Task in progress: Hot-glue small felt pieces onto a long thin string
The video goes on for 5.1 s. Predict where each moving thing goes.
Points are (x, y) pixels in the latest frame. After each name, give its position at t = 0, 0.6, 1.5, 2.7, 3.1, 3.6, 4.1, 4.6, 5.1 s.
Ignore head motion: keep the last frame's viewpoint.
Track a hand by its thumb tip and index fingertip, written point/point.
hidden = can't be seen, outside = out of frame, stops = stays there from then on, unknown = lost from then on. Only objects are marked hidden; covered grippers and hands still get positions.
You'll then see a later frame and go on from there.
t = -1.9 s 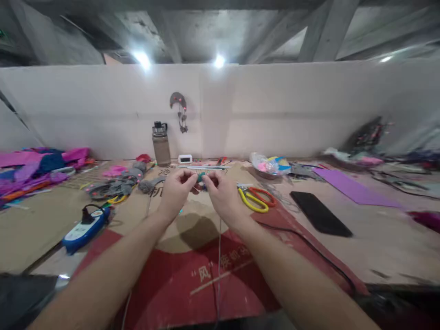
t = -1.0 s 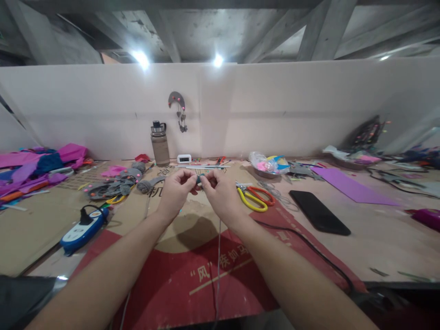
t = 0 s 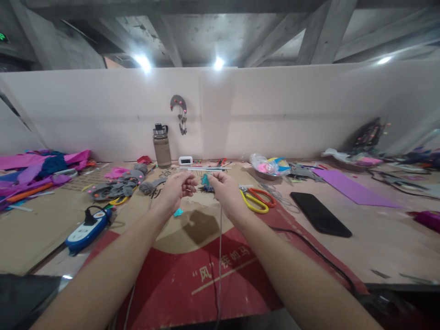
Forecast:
small teal felt piece: (205, 181) (207, 179) (201, 182) (197, 182) (189, 177) (183, 173) (180, 175) stops
long thin gray string: (221, 238) (221, 234) (218, 229) (215, 234) (211, 226) (185, 230) (192, 226) stops
blue hot glue gun: (208, 190) (208, 190) (208, 190) (208, 190) (208, 190) (214, 189) (217, 163) (201, 171) (199, 174)
left hand: (191, 172)/(194, 177) (190, 175)/(191, 184) (195, 176)/(200, 180) (195, 177)/(193, 180) (188, 173)/(185, 176) (181, 170)/(179, 172) stops
right hand: (208, 174)/(209, 180) (210, 173)/(211, 180) (205, 176)/(204, 182) (202, 180)/(202, 179) (197, 184)/(194, 190) (217, 197)/(219, 194) (212, 176)/(212, 174) (204, 184)/(201, 179) (201, 186)/(199, 181)

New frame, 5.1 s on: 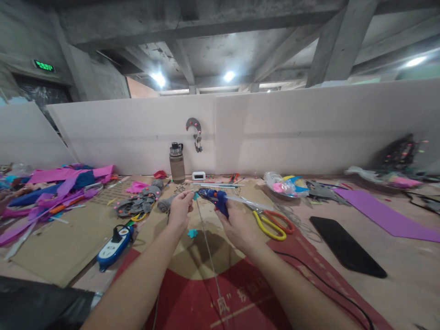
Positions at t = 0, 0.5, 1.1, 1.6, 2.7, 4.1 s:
small teal felt piece: (196, 195) (197, 195) (198, 195) (209, 200) (215, 205) (216, 211)
long thin gray string: (208, 247) (208, 248) (210, 249) (216, 258) (235, 261) (236, 261)
blue hot glue gun: (217, 198) (218, 198) (227, 196) (240, 209) hidden hidden
left hand: (196, 192)/(193, 193) (196, 192)/(194, 193) (197, 192)/(195, 193) (206, 198)/(205, 199) (213, 202)/(212, 203) (216, 207)/(216, 208)
right hand: (219, 210)/(217, 203) (219, 210)/(217, 202) (225, 206)/(226, 203) (214, 207)/(218, 203) (219, 202)/(221, 206) (222, 208)/(222, 210)

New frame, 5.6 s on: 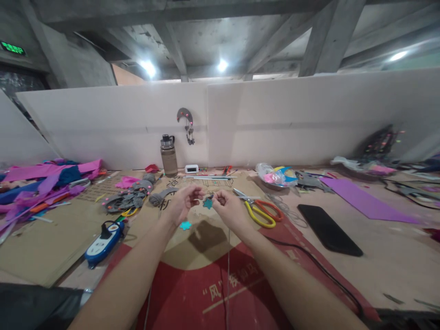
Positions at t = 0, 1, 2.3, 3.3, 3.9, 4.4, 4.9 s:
small teal felt piece: (208, 203) (209, 202) (209, 202) (206, 203) (208, 203) (205, 198) (191, 186)
long thin gray string: (229, 252) (228, 250) (228, 248) (228, 250) (228, 251) (227, 252) (199, 239)
left hand: (196, 187)/(201, 191) (191, 186)/(190, 185) (209, 203)/(210, 200) (206, 203)/(207, 203) (205, 202)/(206, 203) (201, 196)/(201, 198) (188, 184)/(188, 185)
right hand: (214, 200)/(215, 203) (216, 200)/(216, 203) (214, 200)/(215, 202) (210, 201)/(209, 204) (212, 200)/(210, 203) (208, 203)/(207, 199) (227, 202)/(232, 203)

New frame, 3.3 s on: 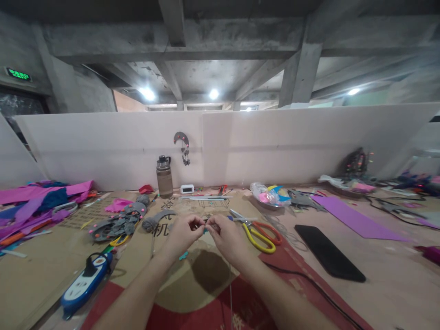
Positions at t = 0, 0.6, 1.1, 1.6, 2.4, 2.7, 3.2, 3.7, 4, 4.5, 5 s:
small teal felt piece: (206, 227) (207, 228) (204, 222) (190, 209) stops
long thin gray string: (230, 284) (230, 285) (230, 287) (199, 271) stops
blue hot glue gun: hidden hidden (231, 220) (223, 222) (218, 213) (215, 208) (211, 212) stops
left hand: (205, 227)/(206, 228) (204, 227)/(205, 227) (199, 220)/(200, 222) (187, 207)/(186, 208) stops
right hand: (210, 226)/(208, 229) (211, 225)/(210, 228) (207, 228)/(206, 223) (226, 226)/(232, 227) unknown

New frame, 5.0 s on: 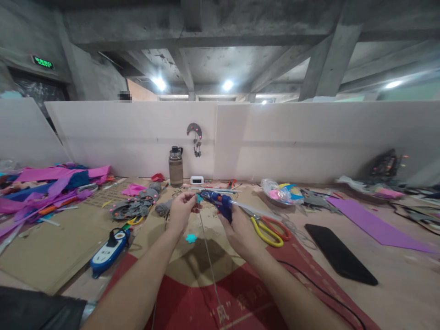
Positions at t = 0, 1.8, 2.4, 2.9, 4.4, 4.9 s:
small teal felt piece: (199, 199) (199, 198) (213, 206) (216, 208) (215, 210) (215, 211)
long thin gray string: (208, 252) (207, 254) (230, 261) (235, 266) (236, 269) (237, 269)
left hand: (198, 195)/(195, 196) (198, 198)/(197, 198) (211, 206)/(210, 204) (216, 207)/(215, 206) (216, 207)/(213, 209) (215, 208)/(213, 211)

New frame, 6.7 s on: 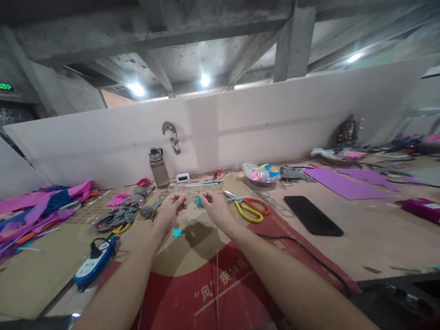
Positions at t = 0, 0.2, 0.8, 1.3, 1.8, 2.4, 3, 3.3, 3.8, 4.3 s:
small teal felt piece: (198, 201) (198, 201) (197, 202) (195, 205) (180, 195) (171, 189) (177, 192) (177, 194) (170, 193) (174, 193)
long thin gray string: (217, 249) (217, 248) (216, 255) (216, 258) (202, 250) (190, 246) (194, 246) (193, 246) (188, 245) (188, 244)
blue hot glue gun: hidden hidden hidden (218, 211) (218, 211) (213, 206) (200, 188) (196, 192) (198, 190) (192, 196)
left hand: (186, 197)/(184, 199) (186, 200)/(185, 200) (193, 200)/(196, 199) (194, 200)/(194, 200) (179, 192)/(179, 192) (168, 188)/(168, 189) (173, 191)/(174, 191) (174, 192)/(174, 192) (168, 191)/(166, 194) (172, 190)/(172, 190)
right hand: (201, 196)/(202, 202) (202, 197)/(201, 202) (201, 198)/(200, 203) (197, 199)/(196, 203) (189, 213)/(185, 216) (218, 210)/(222, 211) (201, 200)/(200, 191) (198, 202)/(198, 196) (200, 200)/(200, 192) (195, 205)/(194, 196)

